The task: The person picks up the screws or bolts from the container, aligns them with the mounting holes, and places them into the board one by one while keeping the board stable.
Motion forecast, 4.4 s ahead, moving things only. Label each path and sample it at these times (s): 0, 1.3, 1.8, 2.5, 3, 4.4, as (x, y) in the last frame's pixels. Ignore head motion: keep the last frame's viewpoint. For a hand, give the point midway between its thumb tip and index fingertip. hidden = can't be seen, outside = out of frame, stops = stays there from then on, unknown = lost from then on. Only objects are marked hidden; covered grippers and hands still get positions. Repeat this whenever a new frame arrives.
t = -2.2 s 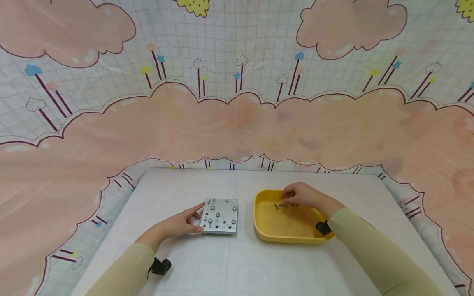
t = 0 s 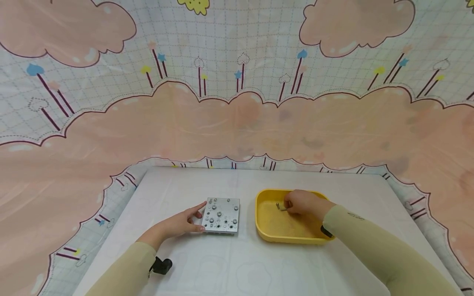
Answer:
small dark screw: (284, 209) (274, 198) (246, 197) (210, 203) (207, 208) (207, 210)
right hand: (282, 210) (268, 197) (241, 195) (206, 203) (204, 209) (202, 209)

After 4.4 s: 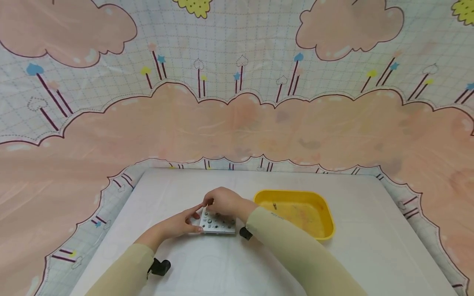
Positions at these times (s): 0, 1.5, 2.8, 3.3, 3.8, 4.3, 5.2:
small dark screw: (275, 206) (275, 206) (276, 208) (277, 210) (273, 201) (264, 193) (225, 220)
right hand: (201, 209) (269, 201) (271, 210) (273, 211) (268, 203) (258, 194) (222, 221)

